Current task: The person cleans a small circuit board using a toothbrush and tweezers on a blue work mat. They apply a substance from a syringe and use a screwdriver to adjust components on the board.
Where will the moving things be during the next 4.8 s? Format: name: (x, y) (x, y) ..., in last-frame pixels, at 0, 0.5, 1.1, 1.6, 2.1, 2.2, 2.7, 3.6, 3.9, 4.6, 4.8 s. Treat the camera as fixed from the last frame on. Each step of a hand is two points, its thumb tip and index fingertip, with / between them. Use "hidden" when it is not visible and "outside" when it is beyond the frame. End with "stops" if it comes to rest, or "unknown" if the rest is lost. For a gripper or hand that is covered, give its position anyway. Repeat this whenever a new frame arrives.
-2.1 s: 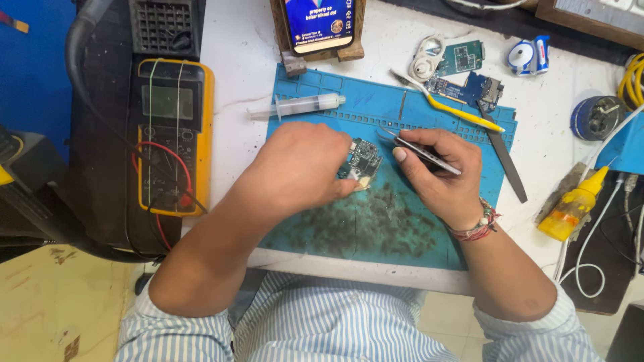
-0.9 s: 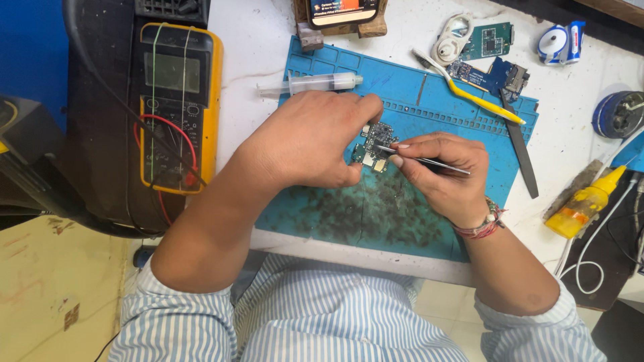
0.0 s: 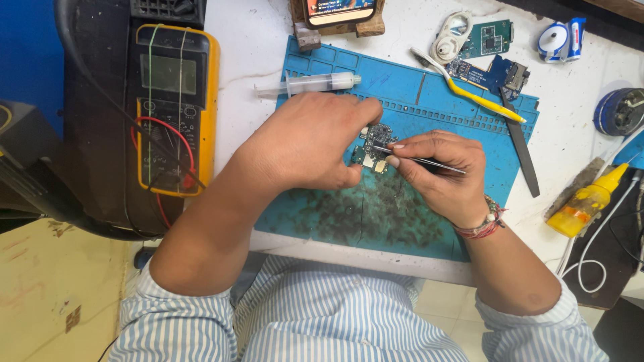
metal tweezers: (420, 160) (421, 161) (421, 159) (422, 161) (421, 162) (421, 161) (421, 162) (451, 125) stops
yellow and white toothbrush: (467, 94) (467, 94) (467, 94) (467, 94) (467, 94) (467, 94) (467, 94) (462, 88) (464, 147) (416, 161) (412, 157)
right hand: (395, 160)/(398, 151) (396, 162)/(398, 152) (395, 162)/(398, 152) (395, 162)/(397, 152) (396, 163)/(398, 153) (396, 162)/(398, 153) (397, 162)/(399, 153) (469, 100)/(472, 91) (465, 161)/(461, 139) (425, 175)/(416, 164) (426, 171)/(417, 160)

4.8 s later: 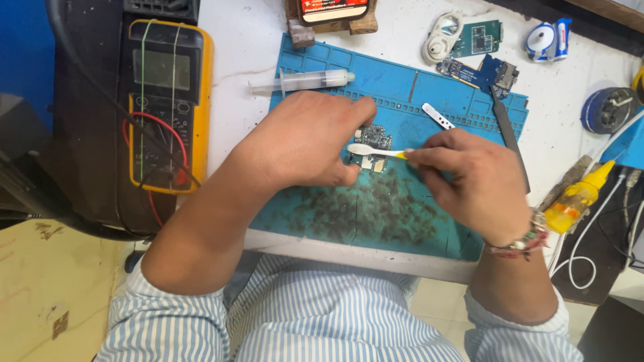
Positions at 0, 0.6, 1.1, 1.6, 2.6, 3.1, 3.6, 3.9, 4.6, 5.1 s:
yellow and white toothbrush: (406, 155) (407, 159) (399, 156) (419, 154) (417, 155) (409, 151) (411, 144) (412, 146) (425, 151) (418, 164)
right hand: (421, 169)/(412, 158) (421, 173)/(413, 161) (413, 172)/(407, 162) (424, 167)/(417, 156) (425, 168)/(418, 158) (420, 166)/(415, 156) (426, 160)/(420, 150) (429, 160)/(421, 151) (437, 162)/(426, 150) (431, 178)/(420, 165)

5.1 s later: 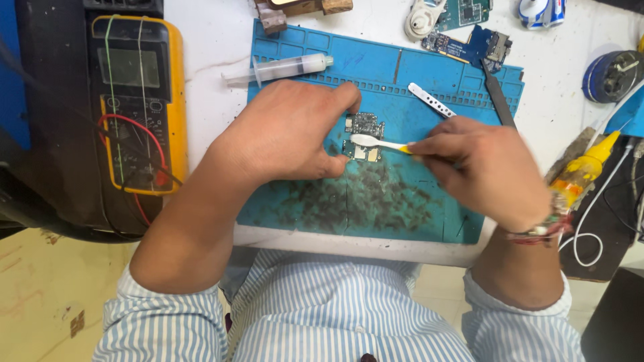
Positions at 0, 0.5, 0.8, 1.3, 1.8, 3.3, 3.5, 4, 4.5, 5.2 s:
yellow and white toothbrush: (410, 149) (386, 153) (377, 148) (386, 142) (386, 138) (392, 136) (391, 134) (392, 137) (396, 142) (382, 144)
right hand: (424, 162)/(412, 149) (408, 163)/(400, 151) (398, 162)/(393, 150) (398, 145)/(415, 137) (393, 145)/(420, 140) (398, 147)/(427, 146) (398, 145)/(425, 143) (395, 147)/(424, 142) (397, 150)/(427, 146) (391, 150)/(423, 147)

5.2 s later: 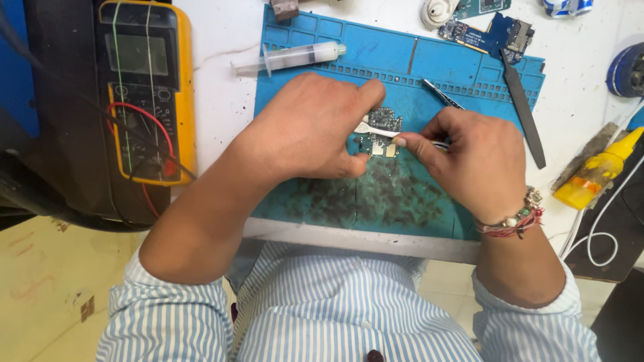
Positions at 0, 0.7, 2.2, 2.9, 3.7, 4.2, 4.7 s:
small green circuit board: (379, 133) (379, 132) (379, 131) (381, 134) (371, 127) (360, 115) (357, 117)
metal tweezers: (446, 98) (446, 98) (446, 98) (451, 102) (482, 101) (467, 116) (451, 127)
yellow and white toothbrush: (404, 136) (410, 137) (424, 133) (482, 82) stops
left hand: (357, 159)/(362, 106) (357, 160)/(359, 105) (356, 158)/(360, 105) (377, 162)/(375, 101) (341, 142)/(361, 113) (346, 144)/(349, 90) (351, 146)/(354, 96)
right hand: (405, 142)/(437, 140) (415, 142)/(448, 140) (427, 141)/(459, 138) (445, 120)/(467, 104) (441, 99)/(448, 84) (423, 120)/(425, 101) (411, 133)/(413, 121)

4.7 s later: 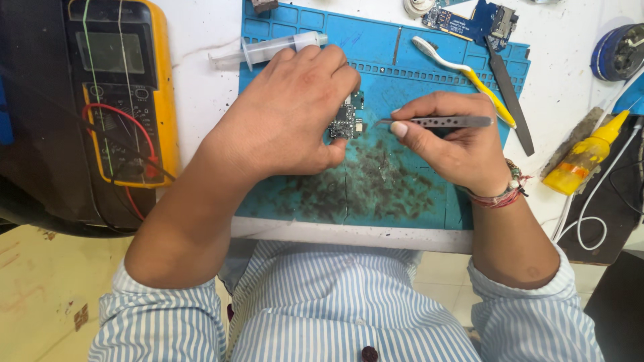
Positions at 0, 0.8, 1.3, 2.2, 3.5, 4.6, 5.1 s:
metal tweezers: (438, 122) (418, 123) stops
plastic syringe: (274, 48) (271, 26) stops
right hand: (400, 128)/(402, 117) (387, 130)/(394, 125) stops

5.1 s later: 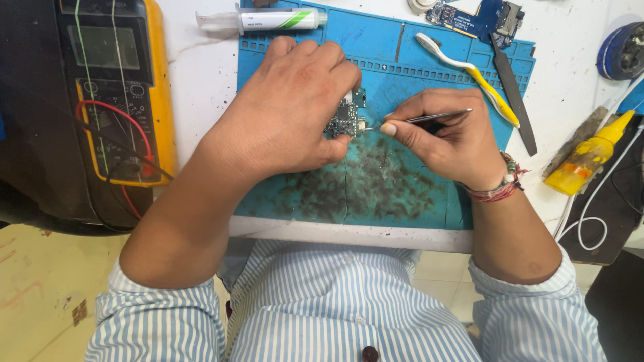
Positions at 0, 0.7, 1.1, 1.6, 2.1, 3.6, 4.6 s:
metal tweezers: (421, 119) (424, 114) (422, 118) (420, 119) (418, 121) (421, 112) (442, 98)
right hand: (389, 126)/(396, 123) (391, 124)/(397, 120) (389, 126)/(395, 121) (387, 128)/(392, 122) (387, 129)/(392, 122) (391, 123)/(395, 116) (409, 105)/(410, 105)

